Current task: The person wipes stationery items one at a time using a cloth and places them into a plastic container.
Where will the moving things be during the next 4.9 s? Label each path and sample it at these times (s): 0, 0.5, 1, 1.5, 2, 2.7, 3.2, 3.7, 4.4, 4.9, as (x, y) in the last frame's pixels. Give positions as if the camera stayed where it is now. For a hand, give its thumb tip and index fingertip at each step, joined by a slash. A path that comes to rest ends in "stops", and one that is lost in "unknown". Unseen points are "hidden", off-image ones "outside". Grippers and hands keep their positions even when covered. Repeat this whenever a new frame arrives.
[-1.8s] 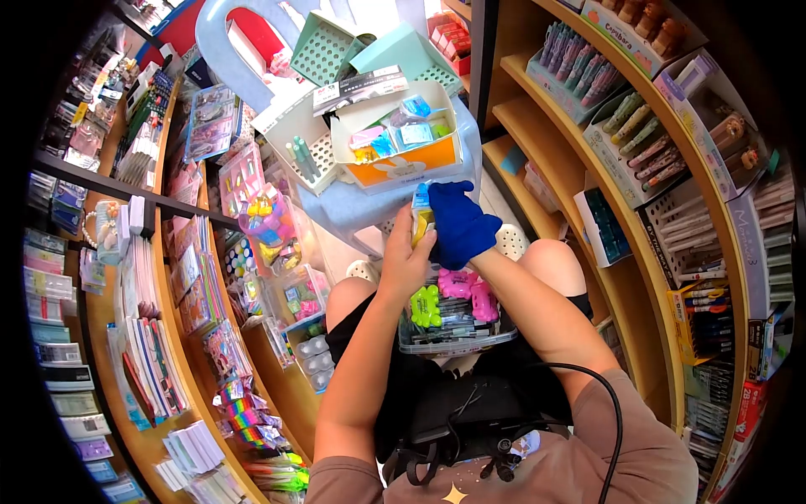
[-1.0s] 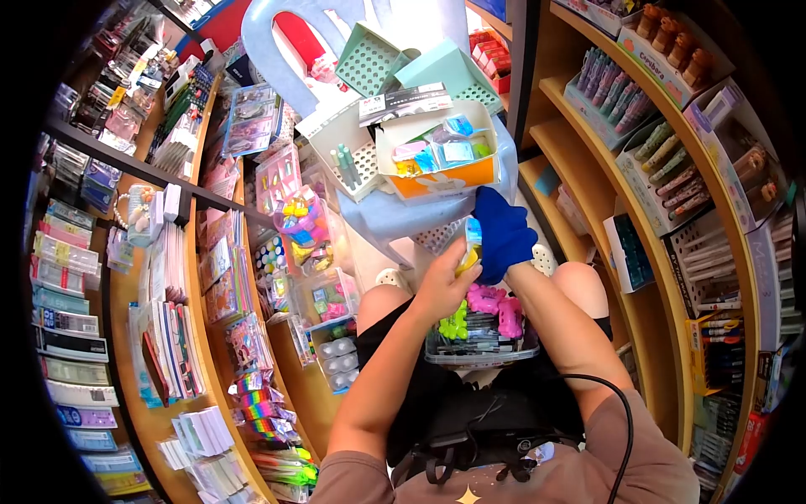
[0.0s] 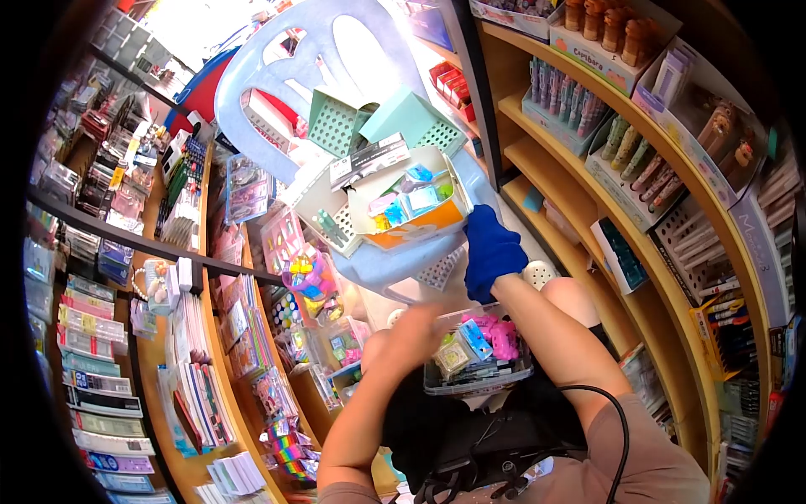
blue cloth: (491, 252) (489, 249) (468, 262) (455, 298) (459, 293) (473, 277) (463, 280) (482, 259) (463, 289) (487, 255)
purple item in blue-topped packet: (414, 179) (415, 204) (417, 234) (414, 280) (429, 294) hidden hidden (441, 287) (421, 271) (491, 353)
left hand: (447, 322)/(447, 304) (413, 174)/(414, 161) (389, 232)/(384, 227) (390, 278)/(387, 279) (404, 273)/(402, 276) (440, 277)/(421, 257) (438, 282)/(448, 275) (437, 301)/(444, 279) (440, 284)/(427, 270) (482, 366)/(480, 343)
right hand: (466, 233)/(479, 229) (464, 218)/(476, 232) (418, 256)/(422, 236) (425, 317)/(422, 296) (430, 311)/(429, 285) (435, 282)/(431, 260) (433, 281)/(422, 258) (452, 251)/(448, 250) (433, 290)/(430, 244) (457, 242)/(457, 235)

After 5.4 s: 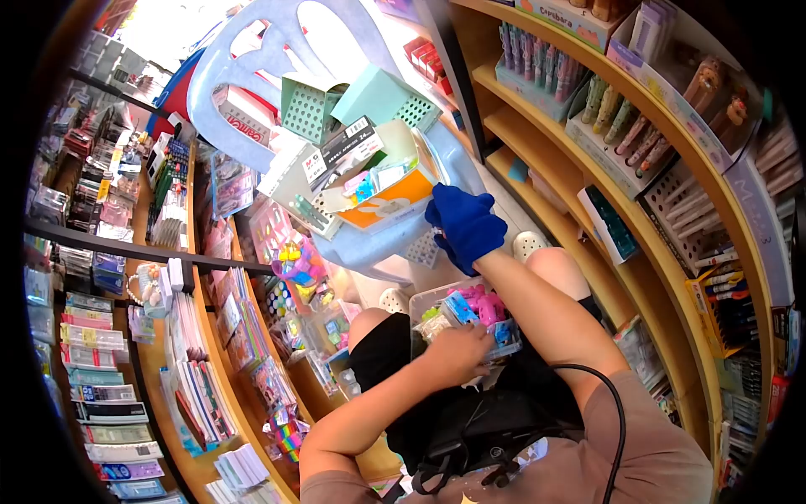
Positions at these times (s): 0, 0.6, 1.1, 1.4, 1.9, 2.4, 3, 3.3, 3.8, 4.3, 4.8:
blue cloth: (466, 226) (481, 218) (474, 221) (462, 224) (465, 215) (467, 227) (461, 239) (451, 253) (454, 252) (430, 278) (461, 275)
purple item in blue-topped packet: (496, 338) (491, 358) (482, 360) stops
light blue item in blue-topped packet: (384, 178) (384, 178) (384, 178) (390, 170) (384, 163) (423, 210) (405, 236) (397, 252) (399, 258) (382, 248) (433, 309)
left hand: (484, 362)/(481, 342) (483, 385)/(485, 380) (458, 293)/(443, 283) (380, 177)/(384, 162) (388, 178)/(383, 146) (424, 229)/(418, 183) (434, 269)/(411, 247) (399, 256)/(416, 271) (393, 258)/(414, 259) (374, 257)/(406, 233) (455, 313)/(427, 245)
right hand: (429, 226)/(433, 208) (441, 216)/(445, 198) (447, 187)/(443, 195) (435, 198)/(437, 203) (444, 182)/(438, 188) (411, 223)/(418, 190) (432, 243)/(436, 208) (424, 262)/(422, 222) (429, 241)/(436, 224) (387, 268)/(386, 228) (419, 285)/(413, 263)

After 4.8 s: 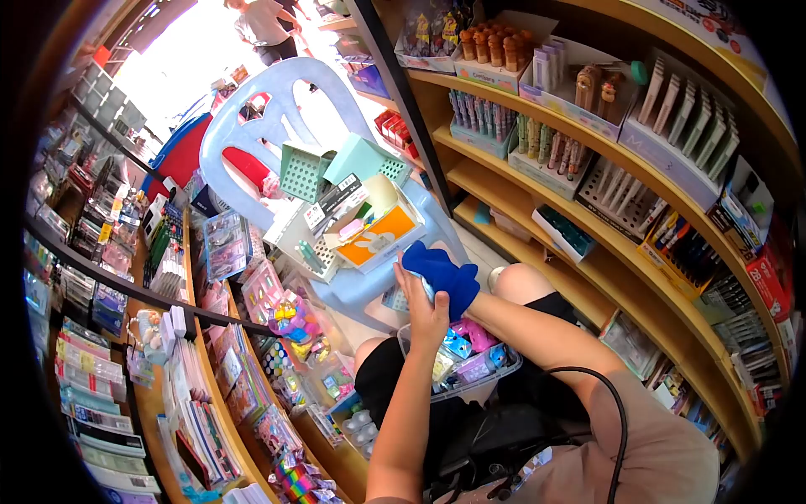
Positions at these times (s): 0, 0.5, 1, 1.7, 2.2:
blue cloth: (443, 276) (446, 280) (472, 224) (668, 192) (646, 356)
light blue item in blue-topped packet: (426, 289) (425, 311) (458, 357) (492, 389) (492, 389)
left hand: (443, 290)/(414, 252) (434, 299)/(432, 276) (470, 358)/(461, 322) (566, 317)/(549, 266) (642, 350)/(656, 334)
right hand: (411, 289)/(405, 272) (409, 287)/(400, 273) (460, 232)/(456, 228) (709, 157)/(687, 164) (623, 365)/(623, 341)

